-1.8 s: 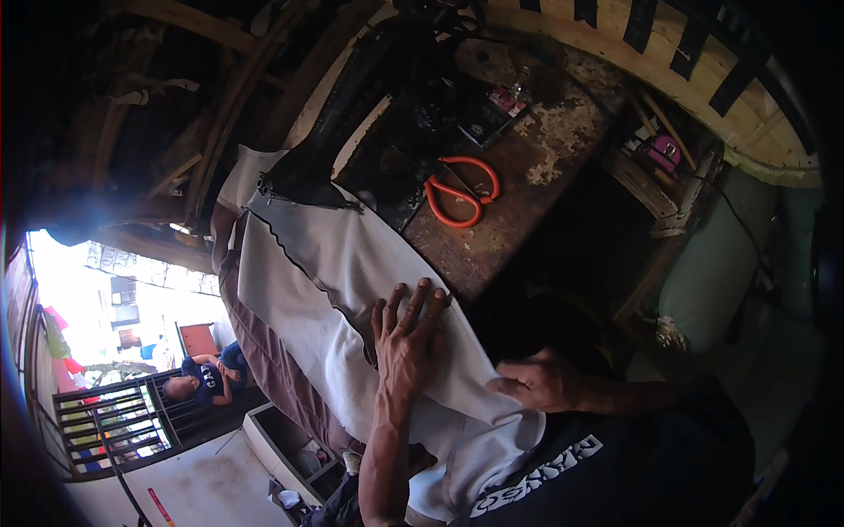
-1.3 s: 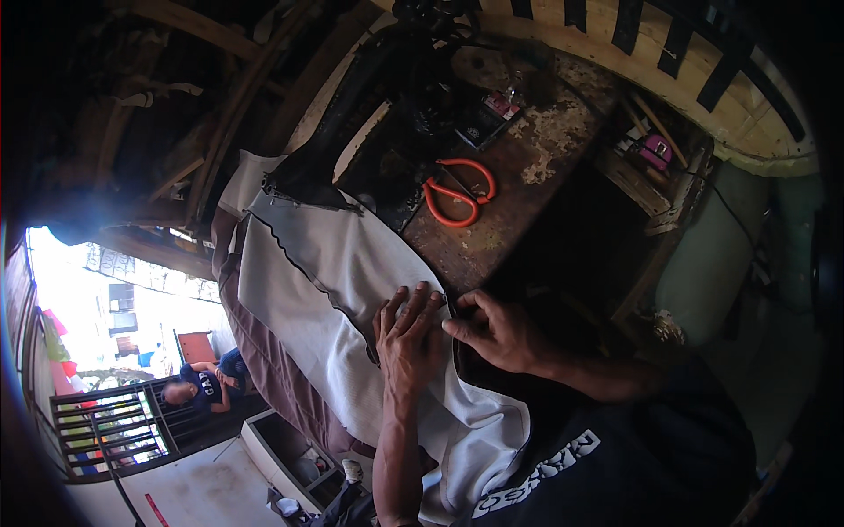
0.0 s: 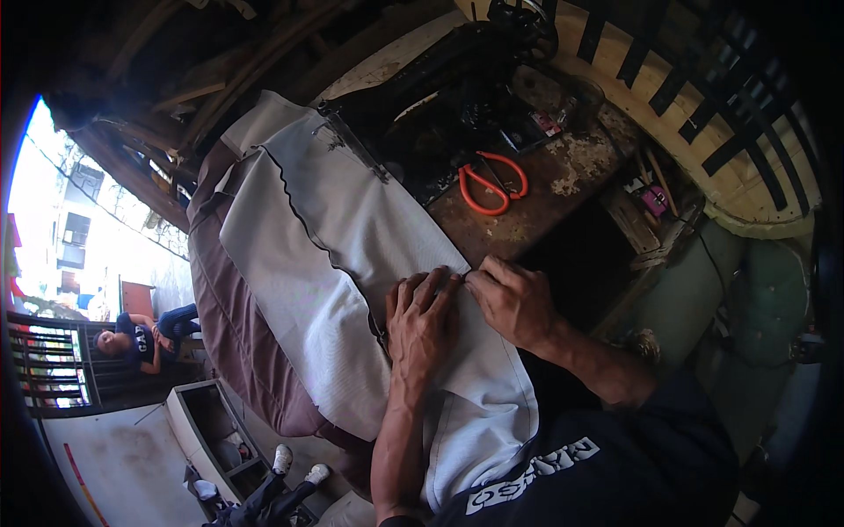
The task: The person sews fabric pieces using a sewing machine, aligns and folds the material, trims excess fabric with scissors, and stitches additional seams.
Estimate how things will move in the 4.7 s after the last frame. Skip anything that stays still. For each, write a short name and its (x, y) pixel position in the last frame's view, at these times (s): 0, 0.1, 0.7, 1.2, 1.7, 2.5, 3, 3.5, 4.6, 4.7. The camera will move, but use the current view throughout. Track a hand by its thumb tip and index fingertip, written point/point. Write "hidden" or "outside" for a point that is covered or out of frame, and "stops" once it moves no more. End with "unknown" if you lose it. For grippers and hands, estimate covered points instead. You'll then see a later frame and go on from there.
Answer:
orange-handled scissors: (484, 177) (484, 177) (488, 175) (546, 271) (545, 263) (543, 265) (552, 276) (544, 262) (502, 260) (499, 200)
left hand: (449, 307)/(456, 276) (451, 306)/(458, 275) (482, 326)/(479, 286) (497, 340)/(498, 306) (498, 340)/(500, 311) (501, 344)/(505, 312) (498, 342)/(502, 313) (491, 341)/(498, 311) (491, 342)/(497, 313) (494, 342)/(506, 313)
right hand: (475, 288)/(479, 283) (477, 278)/(481, 274) (495, 173)/(492, 153) (550, 303)/(520, 264) (561, 289)/(527, 259) (556, 284)/(522, 259) (563, 287)/(522, 267) (561, 293)/(524, 253) (512, 276)/(466, 252) (507, 208)/(477, 180)

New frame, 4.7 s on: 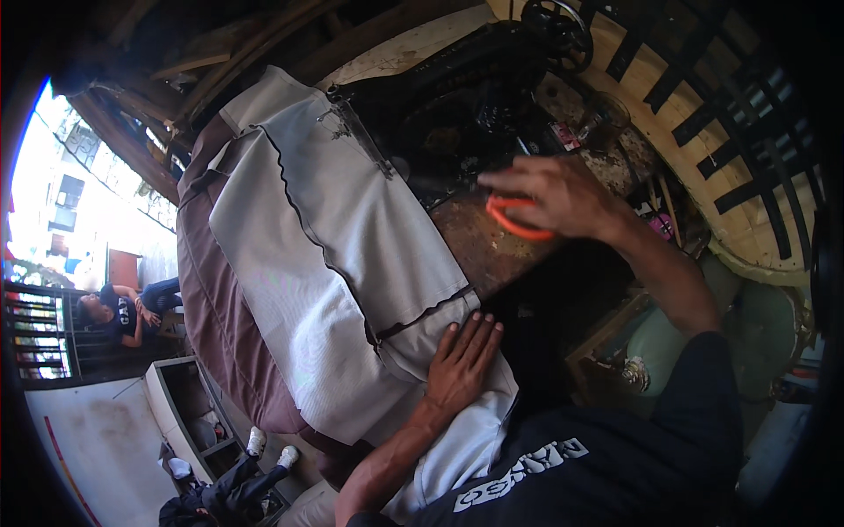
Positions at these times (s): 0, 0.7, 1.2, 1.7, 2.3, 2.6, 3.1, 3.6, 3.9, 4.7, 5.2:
orange-handled scissors: (504, 211) (504, 163) (504, 163) (504, 163) (511, 188) (518, 353) (517, 363) (520, 349) (506, 328) (518, 175) (518, 175)
left hand: (482, 353)/(497, 326) (418, 299)/(417, 292) (404, 287)/(422, 273) (429, 295)/(428, 285) (443, 295)/(437, 275) (451, 295)/(445, 273) (450, 295)/(446, 276) (451, 295)/(447, 277) (452, 293)/(444, 272) (446, 295)/(435, 285) (446, 320)/(454, 297)
right hand: (512, 222)/(484, 189) (438, 282)/(418, 272) (453, 286)/(447, 277) (466, 268)/(449, 251) (524, 200)/(518, 153) (517, 372)/(497, 344) (522, 354)/(493, 356) (509, 332)/(495, 356) (489, 354)/(493, 309) (476, 291)/(482, 303) (486, 314)/(490, 317)

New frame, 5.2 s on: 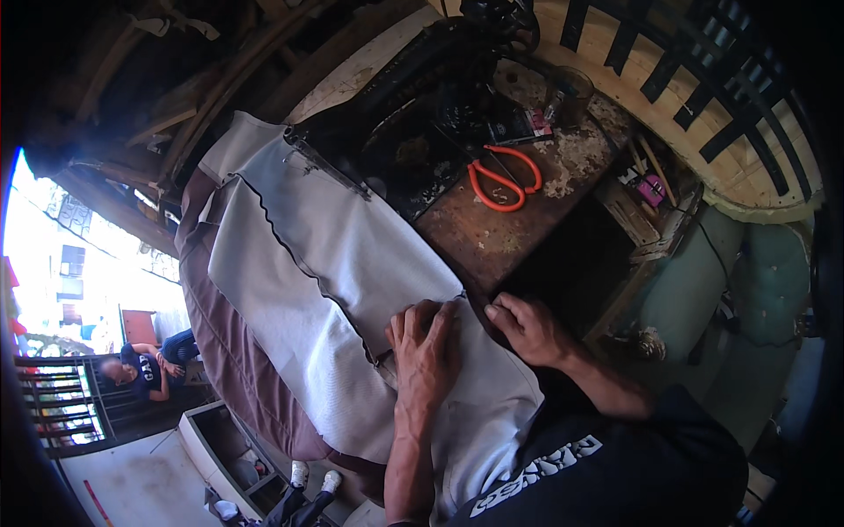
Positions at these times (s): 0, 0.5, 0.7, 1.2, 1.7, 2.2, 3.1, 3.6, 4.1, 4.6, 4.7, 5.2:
grey and maroon fabric cover: (343, 308) (344, 307) (343, 308) (342, 312) (346, 306) (341, 304) (342, 308) (334, 309) (331, 312) (332, 312) (337, 303) (323, 286)
left hand: (451, 326)/(454, 302) (451, 327)/(454, 300) (451, 329)/(458, 294) (440, 340)/(459, 294) (430, 335)/(439, 306) (349, 312)/(339, 330) (271, 342)/(248, 348) (258, 326)/(239, 337) (271, 342)/(264, 352) (260, 348)/(238, 349) (296, 319)/(271, 307) (454, 342)/(464, 307)
right hand: (488, 313)/(494, 315) (495, 319)/(495, 323) (490, 316)/(491, 325) (484, 342)/(491, 349) (487, 344)/(499, 354) (486, 349)/(505, 352) (499, 345)/(510, 352) (489, 345)/(499, 348) (488, 350)/(499, 353) (484, 352)/(495, 354) (485, 349)/(497, 352) (498, 321)/(519, 317)

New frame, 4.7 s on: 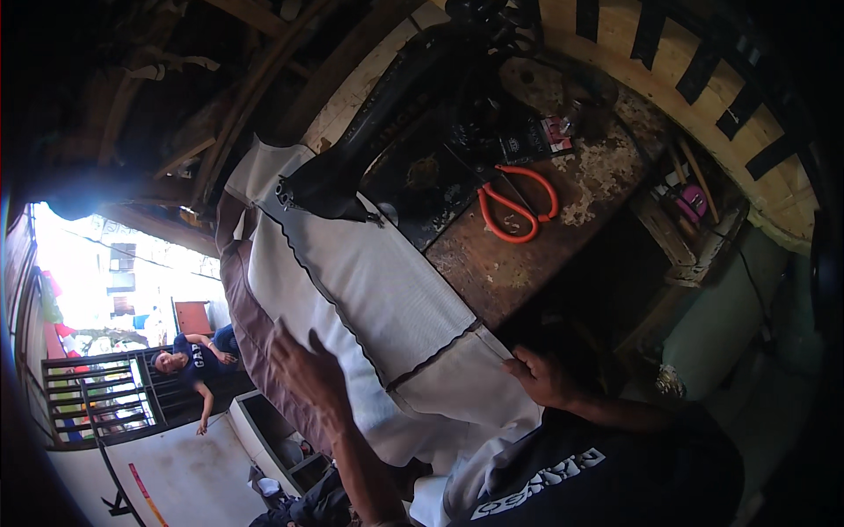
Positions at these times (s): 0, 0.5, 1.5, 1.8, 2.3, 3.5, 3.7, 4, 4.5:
grey and maroon fabric cover: (359, 321) (344, 307) (326, 283) (329, 269) (322, 258) (328, 279) (318, 294) (323, 302) (314, 320)
left hand: (321, 337)/(298, 327) (467, 363)/(477, 331) (471, 369)/(485, 335) (463, 357)/(473, 325) (444, 332)/(452, 297) (416, 281)/(423, 250) (400, 295)/(399, 262) (282, 420)/(283, 418) (164, 355)/(160, 352)
right hand: (500, 369)/(514, 370) (507, 350)/(532, 344) (338, 183)/(333, 164) (328, 175)/(331, 157) (315, 160)/(323, 149) (303, 161)/(312, 154) (351, 183)/(350, 179) (464, 313)/(477, 301) (525, 372)/(518, 375)

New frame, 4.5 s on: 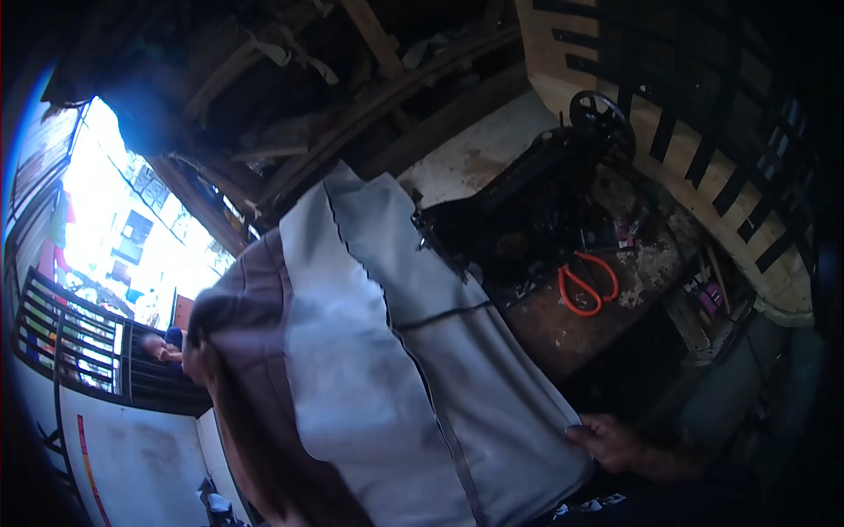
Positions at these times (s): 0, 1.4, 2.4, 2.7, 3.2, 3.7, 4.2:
orange-handled scissors: (580, 274) (580, 274) (580, 274) (580, 274) (526, 329) (500, 349) (574, 301)
grey and maroon fabric cover: (382, 349) (390, 339) (378, 350) (375, 354) (380, 366) (381, 367) (384, 360)
left hand: (187, 330)/(182, 326) (448, 256)/(424, 227) unknown
right hand: (565, 433)/(555, 436) (622, 62)/(631, 59) (614, 70)/(616, 80) (603, 88)/(606, 83) (563, 356)/(549, 315) (496, 362)/(495, 346) (500, 466)/(516, 434)

